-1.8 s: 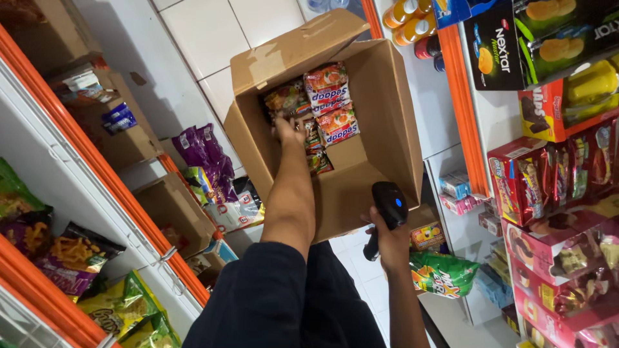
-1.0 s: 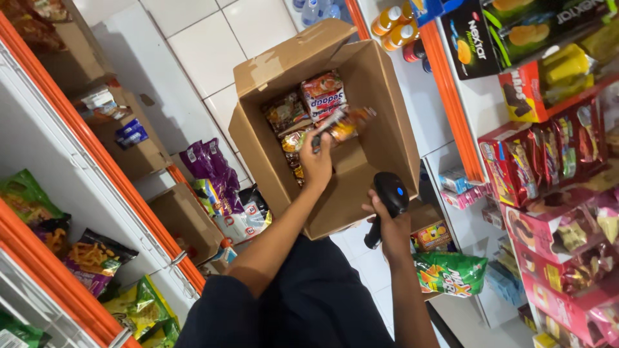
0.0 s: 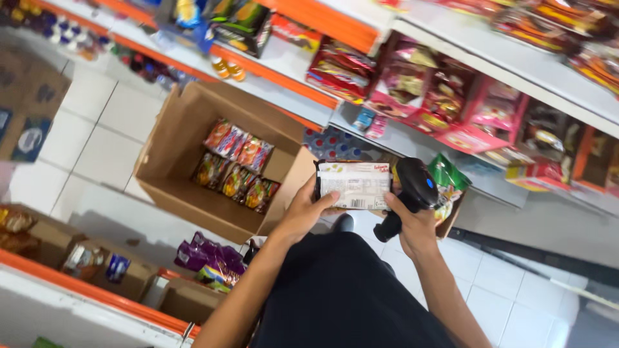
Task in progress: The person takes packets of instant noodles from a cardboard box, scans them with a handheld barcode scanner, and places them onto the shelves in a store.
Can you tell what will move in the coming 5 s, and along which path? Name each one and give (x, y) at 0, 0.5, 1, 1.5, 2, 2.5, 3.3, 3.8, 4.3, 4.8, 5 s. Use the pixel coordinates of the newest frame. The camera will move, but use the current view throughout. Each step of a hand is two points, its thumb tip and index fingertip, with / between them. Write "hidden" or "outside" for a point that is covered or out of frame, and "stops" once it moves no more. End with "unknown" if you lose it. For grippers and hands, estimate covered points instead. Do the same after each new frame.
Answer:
black handheld barcode scanner: (414, 186) (516, 229) (514, 248) (544, 247) (575, 225) outside outside outside outside outside outside
black Indomie noodle packet: (354, 186) (448, 208) (492, 180) (500, 203) (516, 200) (592, 209) outside outside outside outside outside
left hand: (337, 192)/(336, 171) (439, 217)/(433, 188) (489, 200)/(470, 170) (494, 219)/(485, 196) (513, 209)/(506, 185) (586, 233)/outside outside outside outside outside outside
right hand: (388, 198)/(398, 182) (489, 230)/(496, 220) (495, 264)/(494, 260) (522, 256)/(520, 244) (548, 225)/(552, 210) (611, 219)/outside outside outside outside outside outside

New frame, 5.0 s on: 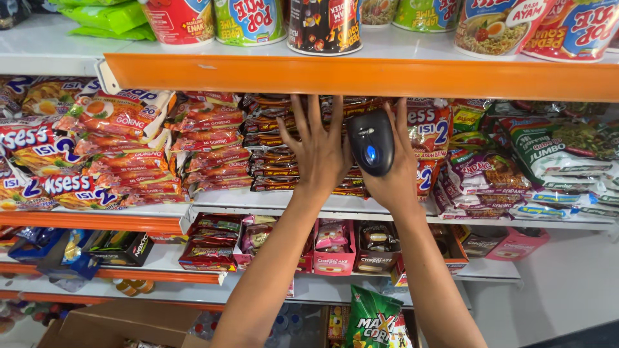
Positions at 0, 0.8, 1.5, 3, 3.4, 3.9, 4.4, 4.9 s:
black handheld barcode scanner: (370, 143) (303, 246) outside (225, 329) (216, 312) (219, 306) outside (234, 310)
black Indomie noodle packet: hidden hidden outside (200, 333) (173, 344) (177, 342) (174, 334) (182, 325)
left hand: (347, 136)/(338, 92) (271, 257)/(270, 253) outside outside/(195, 340) outside/(159, 344) outside/(173, 344) outside/(168, 342) (182, 336)/(176, 324)
right hand: (358, 152)/(385, 107) (285, 256)/(288, 231) outside (215, 347)/(228, 345) (206, 325)/(214, 318) (207, 326)/(212, 314) outside (218, 327)/(224, 315)

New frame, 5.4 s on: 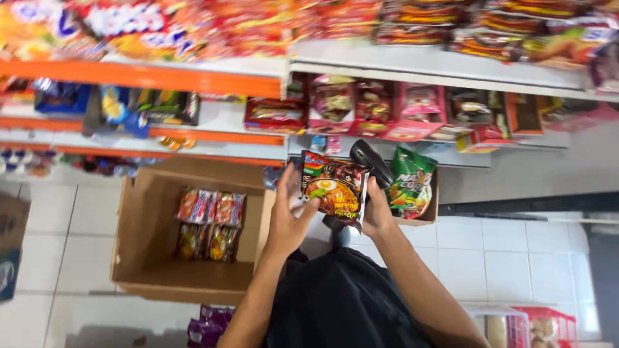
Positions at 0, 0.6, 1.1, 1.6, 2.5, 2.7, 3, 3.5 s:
black handheld barcode scanner: (371, 164) (468, 156) (517, 126) (547, 87) (523, 135) (428, 161) (322, 194) (271, 225)
black Indomie noodle packet: (334, 187) (402, 149) (448, 116) (505, 50) (501, 54) (501, 54) hidden hidden
left hand: (316, 200)/(292, 169) (391, 168)/(377, 151) (429, 137)/(418, 118) (483, 64)/(470, 42) (466, 88)/(456, 66) (390, 151)/(385, 142) (283, 220)/(283, 218) (248, 228)/(232, 236)
right hand: (373, 178)/(349, 169) (434, 171)/(450, 142) (485, 135)/(500, 112) (522, 92)/(535, 83) (491, 131)/(509, 121) (409, 164)/(420, 151) (315, 209)/(314, 206) (271, 240)/(270, 220)

